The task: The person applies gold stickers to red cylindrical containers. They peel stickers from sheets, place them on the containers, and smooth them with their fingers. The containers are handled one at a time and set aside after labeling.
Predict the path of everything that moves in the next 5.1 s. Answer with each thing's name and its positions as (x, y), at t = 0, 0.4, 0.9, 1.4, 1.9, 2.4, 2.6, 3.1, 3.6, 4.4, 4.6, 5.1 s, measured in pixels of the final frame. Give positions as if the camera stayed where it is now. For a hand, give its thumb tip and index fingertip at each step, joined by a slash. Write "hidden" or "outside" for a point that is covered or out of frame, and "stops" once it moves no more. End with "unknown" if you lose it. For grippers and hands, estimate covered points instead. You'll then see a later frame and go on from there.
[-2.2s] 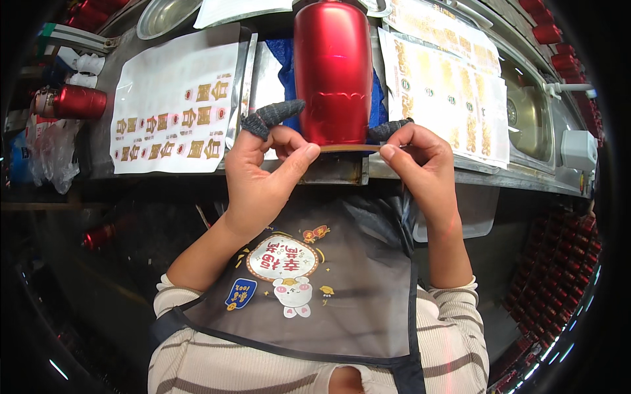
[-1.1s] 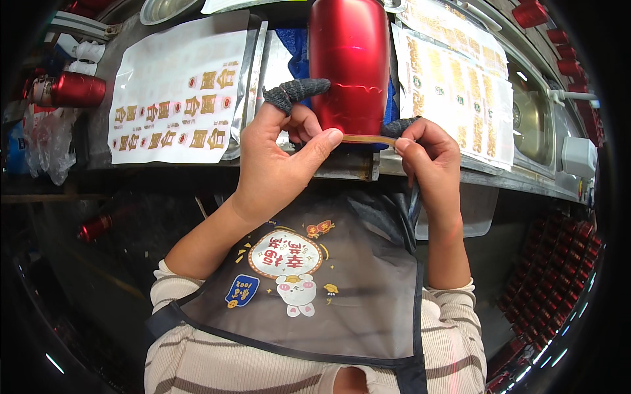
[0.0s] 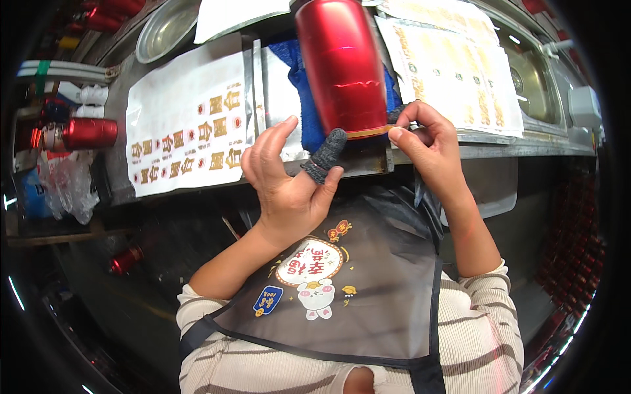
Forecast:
small blue squeegee: (419, 189) (416, 186) (427, 190) (424, 189) (431, 195) (429, 190) (429, 188) (427, 183) (417, 189) (425, 185) stops
left hand: (331, 172)/(322, 158) (352, 157)/(349, 147) (330, 169)/(322, 134) (352, 147)/(373, 125) (326, 168)/(320, 134) (356, 145)/(370, 123) (348, 142)/(338, 98) (333, 165)/(329, 141) (352, 142)/(348, 98) (350, 148)/(361, 133) (354, 142)/(349, 100) (332, 168)/(325, 142)
right hand: (390, 130)/(401, 133) (393, 131)/(398, 134) (393, 136)/(400, 138) (391, 133)/(396, 135) (402, 144)/(406, 145) (394, 131)/(397, 132) (387, 135)/(391, 134) (398, 132)/(398, 136) (384, 135)/(389, 134) (392, 131)/(393, 133) (385, 133)/(388, 134) (391, 132)/(393, 136)

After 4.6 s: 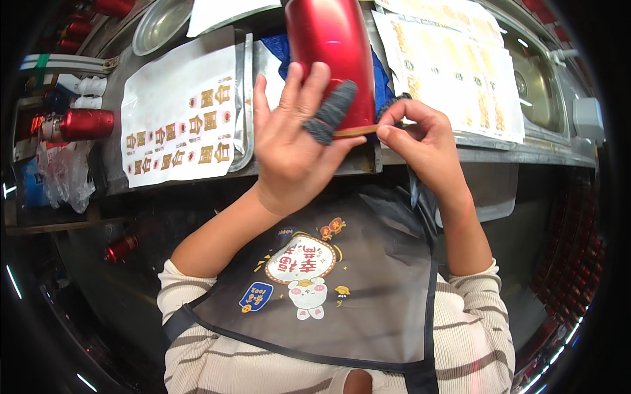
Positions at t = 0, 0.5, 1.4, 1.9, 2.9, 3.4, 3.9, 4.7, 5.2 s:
red metallic bottle: (333, 55) (336, 60) (334, 62) (333, 58) (327, 60) (318, 61) (317, 59) (334, 57) (339, 69)
thin gold sticker strip: (355, 131) (353, 131) (345, 132) (332, 131) (356, 132) (314, 134) (315, 131) (344, 129) (349, 149)
small blue squeegee: (414, 187) (416, 184) (386, 204) (382, 192) (374, 188) (370, 187) hidden hidden hidden
left hand: (348, 137)/(345, 94) (325, 162)/(319, 136) (325, 168)/(311, 130) (331, 153)/(344, 128) (325, 165)/(315, 131) (317, 153)/(326, 131) (327, 134)/(310, 76) (329, 132)/(291, 64) (356, 151)/(294, 60)
right hand: (382, 130)/(385, 131) (387, 129)/(390, 133) (366, 138)/(384, 120) (366, 124)/(380, 112) (340, 130)/(369, 96) (371, 127)/(364, 104) (362, 158)/(354, 140) (332, 186)/(322, 169) (456, 25)/(454, 21)

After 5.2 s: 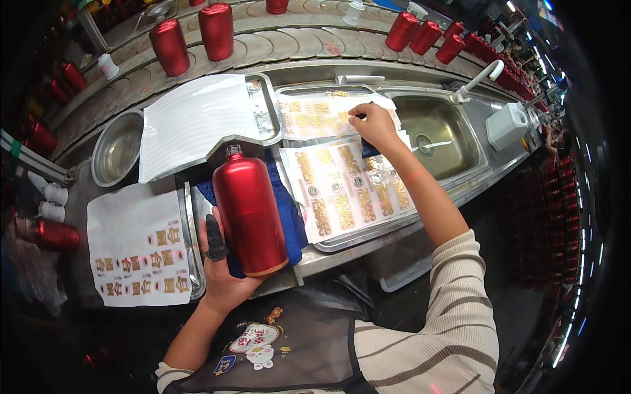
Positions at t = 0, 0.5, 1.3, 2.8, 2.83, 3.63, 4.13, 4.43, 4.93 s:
gold Chinese-character label sticker: hidden hidden (292, 192) (257, 205) stops
small blue squeegee: hidden hidden hidden (304, 261) (304, 260) (320, 240) (302, 256) (306, 254) (326, 177)
left hand: (275, 268)/(217, 214) (281, 274)/(221, 216) (279, 267)/(230, 208) (249, 219)/(223, 184) (249, 218)/(224, 184) (228, 208)/(225, 185) (247, 220)/(228, 190) (250, 219)/(229, 189) (259, 226)/(227, 186)
right hand: (350, 121)/(349, 115) (332, 103)/(332, 102) (313, 168)/(289, 153) (265, 213)/(285, 183) (265, 213)/(285, 182) (285, 192)/(287, 178) (260, 212)/(283, 181) (265, 209)/(285, 179) (322, 167)/(322, 156)

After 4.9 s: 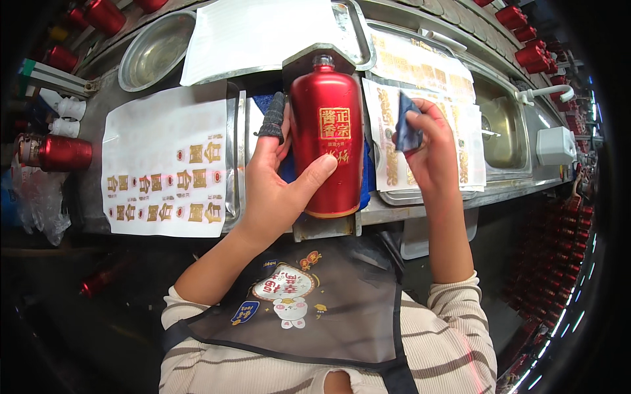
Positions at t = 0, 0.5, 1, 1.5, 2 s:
thin gold sticker strip: (331, 214) (314, 214) (322, 214) stops
small blue squeegee: (406, 123) (332, 207) (330, 185) (389, 133) (401, 179)
left hand: (333, 159)/(294, 104) (299, 151)/(297, 109) (285, 138)/(298, 110) (304, 184)/(271, 120) (335, 214)/(286, 127)
right hand: (406, 112)/(406, 100) (344, 189)/(339, 191) (350, 185)/(343, 187) (354, 131)/(348, 121) (391, 139)/(387, 143)

